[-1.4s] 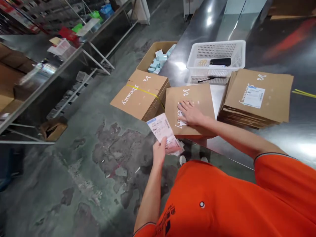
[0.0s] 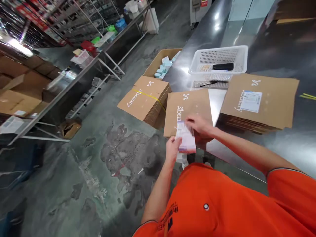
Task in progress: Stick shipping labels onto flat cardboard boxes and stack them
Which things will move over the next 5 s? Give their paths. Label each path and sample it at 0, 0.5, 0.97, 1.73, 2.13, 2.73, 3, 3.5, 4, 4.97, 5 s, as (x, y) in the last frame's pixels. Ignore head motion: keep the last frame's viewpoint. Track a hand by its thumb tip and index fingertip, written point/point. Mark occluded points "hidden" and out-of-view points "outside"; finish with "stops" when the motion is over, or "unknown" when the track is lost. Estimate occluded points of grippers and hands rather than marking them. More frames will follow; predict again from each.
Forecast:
bundle of shipping labels: (186, 138) (167, 134) (195, 132) (187, 145) (183, 153) (192, 141) (198, 137) (190, 146) (184, 153) (194, 140) (196, 141)
flat cardboard box: (189, 112) (189, 112) (234, 98) (260, 100) (260, 100) (260, 100) hidden hidden hidden hidden hidden
flat cardboard box: hidden hidden (188, 113) (188, 113) (188, 113) (198, 111) (257, 93) (260, 100) (260, 100) hidden hidden
flat cardboard box: hidden hidden hidden hidden hidden (189, 114) (189, 114) (189, 114) (189, 114) (253, 94) (255, 96)
left hand: (183, 139)/(181, 143) (166, 139)/(167, 139) (198, 141)/(199, 140) (183, 136)/(182, 139) (175, 150)/(177, 149) (186, 144)/(184, 138) (197, 142)/(195, 139) (188, 142)/(183, 138) (182, 156)/(180, 154) (196, 145)/(196, 146) (197, 146)/(197, 147)
right hand: (185, 122)/(185, 123) (176, 132)/(174, 121) (260, 109)/(268, 101) (186, 134)/(186, 136) (186, 111)/(185, 102) (222, 115)/(225, 108) (271, 106)/(282, 101) (191, 138)/(195, 141) (186, 112)/(187, 104) (276, 102)/(285, 99) (270, 102)/(280, 97)

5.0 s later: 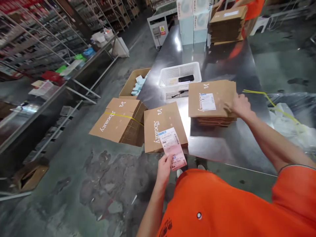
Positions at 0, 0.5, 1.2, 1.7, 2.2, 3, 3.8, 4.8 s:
bundle of shipping labels: (172, 148) (165, 154) (147, 147) (163, 151) (173, 157) (154, 162) (166, 151) (168, 156)
flat cardboard box: (211, 99) (218, 98) (218, 98) (218, 98) hidden hidden hidden hidden
flat cardboard box: (164, 125) (164, 125) (164, 125) (191, 102) (214, 99) (214, 99) hidden hidden
flat cardboard box: hidden hidden hidden (164, 127) (164, 127) (164, 127) hidden (207, 99)
left hand: (174, 153)/(175, 154) (161, 149)/(159, 147) (149, 154)/(151, 154) (165, 159)/(167, 161) (174, 159)/(171, 154) (154, 163)/(156, 163) (169, 157)/(170, 158) (163, 158)/(164, 160)
right hand: (220, 102)/(226, 97) (163, 145)/(166, 147) (159, 149)/(155, 140) (213, 107)/(213, 103) (171, 141)/(171, 142) (161, 125)/(158, 119) unknown

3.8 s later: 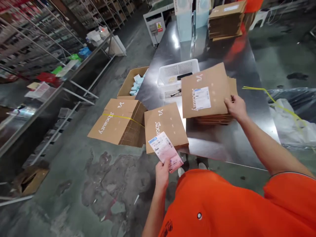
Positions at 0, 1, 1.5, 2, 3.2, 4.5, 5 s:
bundle of shipping labels: (166, 152) (168, 156) (149, 152) (166, 153) (154, 162) (171, 156) (159, 153)
flat cardboard box: (165, 125) (165, 125) (165, 125) (205, 88) (203, 97) hidden hidden
left hand: (169, 158)/(171, 159) (163, 159)/(165, 161) (153, 158)/(154, 156) (169, 160)/(171, 163) (158, 169)/(159, 170) (173, 159)/(167, 150) unknown

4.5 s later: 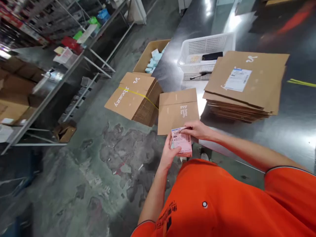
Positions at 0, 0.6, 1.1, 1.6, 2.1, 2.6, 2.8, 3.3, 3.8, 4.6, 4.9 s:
bundle of shipping labels: (182, 142) (169, 136) (161, 132) (171, 138) (180, 145) (179, 144) (167, 148) (166, 133) (179, 137) (178, 139) (178, 149)
flat cardboard box: (178, 111) (178, 111) (178, 110) (240, 67) (251, 74) (251, 74) (251, 74) (251, 74) hidden hidden hidden
flat cardboard box: hidden hidden hidden (179, 111) (179, 111) (179, 111) (179, 111) (179, 111) (241, 67) (238, 75) (238, 75)
right hand: (179, 131)/(186, 135) (177, 110)/(177, 103) (188, 124)/(187, 117) (261, 83)/(262, 84) (178, 132)/(181, 135) (178, 111)/(179, 107) (175, 113)/(174, 106) (196, 117)/(198, 111) (259, 79)/(268, 74) (175, 130)/(178, 131) (177, 110)/(177, 104)

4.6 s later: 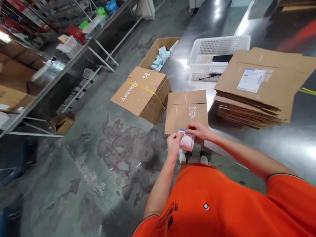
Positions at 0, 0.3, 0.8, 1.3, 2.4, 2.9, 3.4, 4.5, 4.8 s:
bundle of shipping labels: (186, 140) (184, 150) (169, 131) (180, 137) (185, 148) (167, 130) (178, 138) (185, 143) (182, 146)
flat cardboard box: (187, 112) (187, 112) (186, 112) (258, 65) (252, 78) (252, 78) (252, 78) hidden hidden
flat cardboard box: hidden hidden hidden (187, 114) (187, 114) (186, 113) hidden (265, 74) (265, 74)
left hand: (183, 133)/(180, 140) (183, 154)/(182, 157) (171, 137)/(172, 137) (183, 143)/(182, 145) (176, 142)/(177, 143) (171, 136)/(171, 136) (181, 145)/(182, 146) (185, 145)/(184, 145) (178, 154)/(178, 154)
right hand: (184, 130)/(187, 132) (186, 111)/(186, 104) (199, 122)/(200, 115) (282, 81)/(282, 82) (184, 112)/(185, 105) (191, 129)/(191, 122) unknown

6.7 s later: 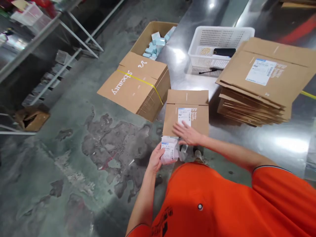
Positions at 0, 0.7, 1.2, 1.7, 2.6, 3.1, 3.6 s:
bundle of shipping labels: (169, 149) (178, 149) (191, 154) (180, 154) (186, 145) (184, 160) (180, 158)
flat cardboard box: (187, 113) (225, 82) (264, 74) stops
left hand: (167, 148)/(166, 141) (177, 149)/(166, 138) (189, 150)/(171, 138) (182, 154)/(171, 142) (183, 156)/(170, 144) (183, 162)/(182, 157) (181, 163)/(171, 148)
right hand: (178, 141)/(174, 130) (261, 103)/(265, 92) (200, 151)/(193, 144) (180, 152)/(179, 152) (189, 131)/(189, 133) (180, 155)/(180, 153) (204, 106)/(204, 113)

